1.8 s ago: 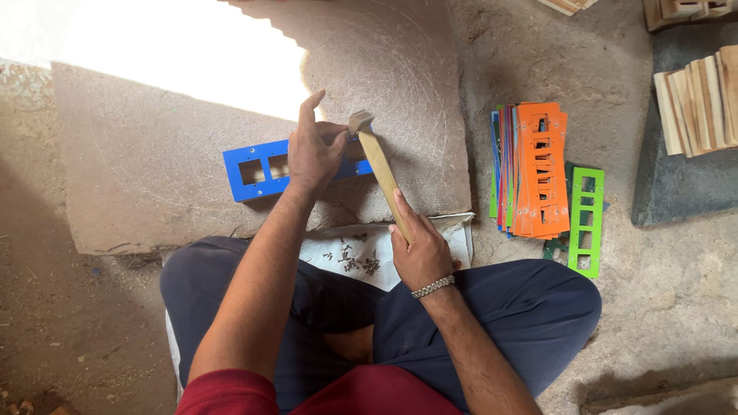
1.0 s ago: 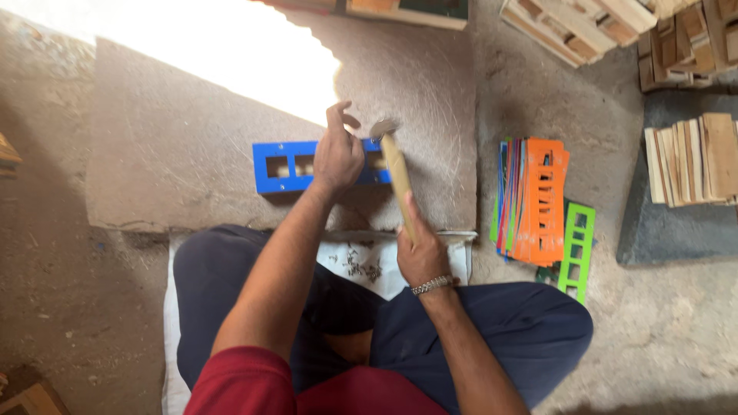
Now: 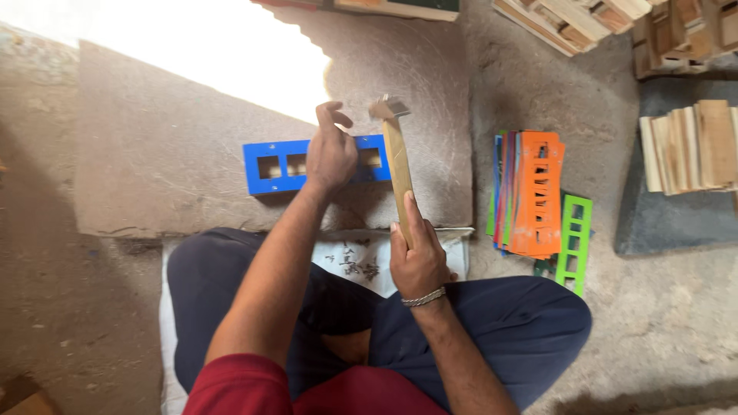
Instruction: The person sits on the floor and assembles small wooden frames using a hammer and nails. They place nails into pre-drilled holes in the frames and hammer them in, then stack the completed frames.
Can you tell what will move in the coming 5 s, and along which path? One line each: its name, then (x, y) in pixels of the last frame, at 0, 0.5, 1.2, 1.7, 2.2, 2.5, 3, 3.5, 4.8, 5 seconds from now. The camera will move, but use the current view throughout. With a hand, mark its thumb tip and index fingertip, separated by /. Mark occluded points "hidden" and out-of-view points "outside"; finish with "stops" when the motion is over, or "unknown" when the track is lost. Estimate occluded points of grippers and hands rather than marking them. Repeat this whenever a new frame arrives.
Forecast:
wooden-handled hammer: (398, 161) (419, 199) (433, 217) (434, 221) (434, 222) (435, 223) (425, 223) (348, 187) (326, 170) (323, 169)
blue-faced wooden frame: (307, 164) (308, 164) (319, 162) stops
small nail: hidden hidden hidden (367, 256) (272, 145) (271, 142) hidden hidden (282, 142) (281, 140)
left hand: (344, 135)/(337, 105) (345, 132)/(338, 100) (367, 268)/(369, 265) (369, 264)/(372, 262) (267, 147)/(268, 148) (265, 141)/(269, 139) (276, 137)/(278, 145) (286, 143)/(283, 143) (278, 141)/(247, 119) (277, 142)/(245, 117)
right hand: (394, 230)/(411, 197) (408, 252)/(431, 218) (418, 245)/(429, 217) (420, 247)/(433, 219) (420, 249)/(435, 219) (421, 251)/(435, 221) (406, 264)/(433, 225) (354, 252)/(367, 208) (341, 229)/(344, 186) (341, 231)/(345, 188)

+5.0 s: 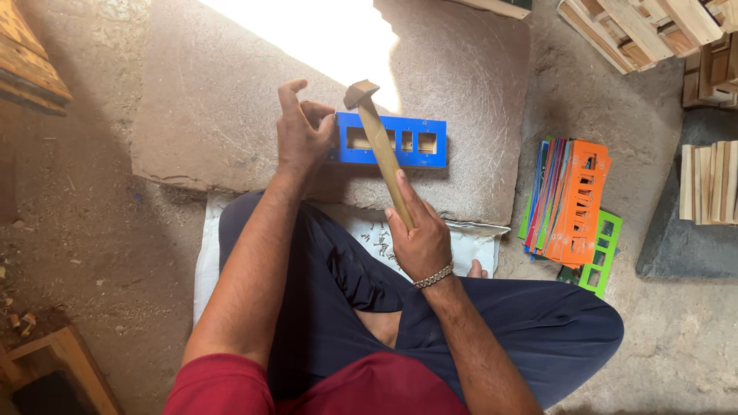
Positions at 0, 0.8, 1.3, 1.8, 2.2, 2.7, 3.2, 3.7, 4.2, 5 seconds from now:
wooden-handled hammer: (382, 148) (373, 125) (362, 141) (410, 182) (437, 189) (490, 191) (495, 203) (489, 202) (488, 209) (435, 201)
left hand: (330, 115)/(305, 85) (330, 115)/(304, 78) (330, 115)/(304, 78) (337, 113)/(336, 120) (329, 110)/(331, 113) (328, 96)/(321, 93) (295, 74)/(293, 71) (305, 76)/(304, 74) (318, 109)/(318, 112) (334, 114)/(332, 119)
right hand: (388, 212)/(401, 170) (398, 200)/(417, 158) (388, 204)/(401, 163) (408, 236)/(428, 199) (414, 241)/(439, 205) (448, 254)/(479, 223) (446, 252)/(477, 222) (443, 254)/(474, 225) (437, 253)/(469, 222) (416, 256)/(437, 218)

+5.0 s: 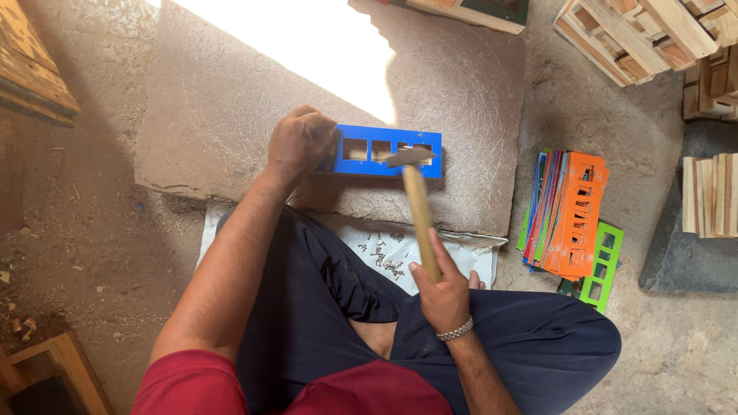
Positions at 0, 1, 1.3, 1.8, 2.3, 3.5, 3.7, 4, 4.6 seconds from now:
wooden-handled hammer: (420, 211) (372, 163) (378, 162) (383, 176) (373, 163) (472, 219) stops
blue-faced wooden frame: (371, 151) (371, 151) (369, 151) (370, 148) (373, 151) (413, 223) (464, 163) (502, 49) outside
left hand: (332, 126)/(331, 130) (331, 127)/(311, 103) (327, 130)/(307, 99) (314, 124)/(304, 101) (314, 124)/(306, 105) (393, 239)/(439, 184) (403, 180)/(396, 116) (376, 174)/(360, 137) (376, 180)/(359, 143)
right hand: (412, 266)/(433, 229) (379, 222)/(389, 180) (381, 221)/(396, 178) (379, 202)/(388, 163) (379, 222)/(387, 185) (415, 265)/(427, 219) (449, 210)/(476, 170) (489, 75)/(522, 46) outside

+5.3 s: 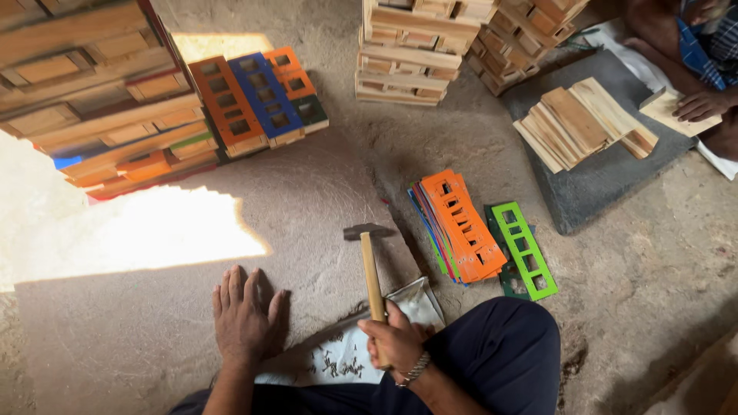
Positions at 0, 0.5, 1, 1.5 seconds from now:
wooden-handled hammer: (372, 286) outside (440, 131) (413, 371)
bare wooden frame: hidden hidden (390, 54) (305, 280)
left hand: (282, 294)/(252, 268) (284, 294)/(253, 271) (269, 287)/(244, 269) (319, 283)/(276, 251)
right hand: (362, 322)/(366, 307) outside (475, 187)/(464, 144) (435, 401)/(422, 367)

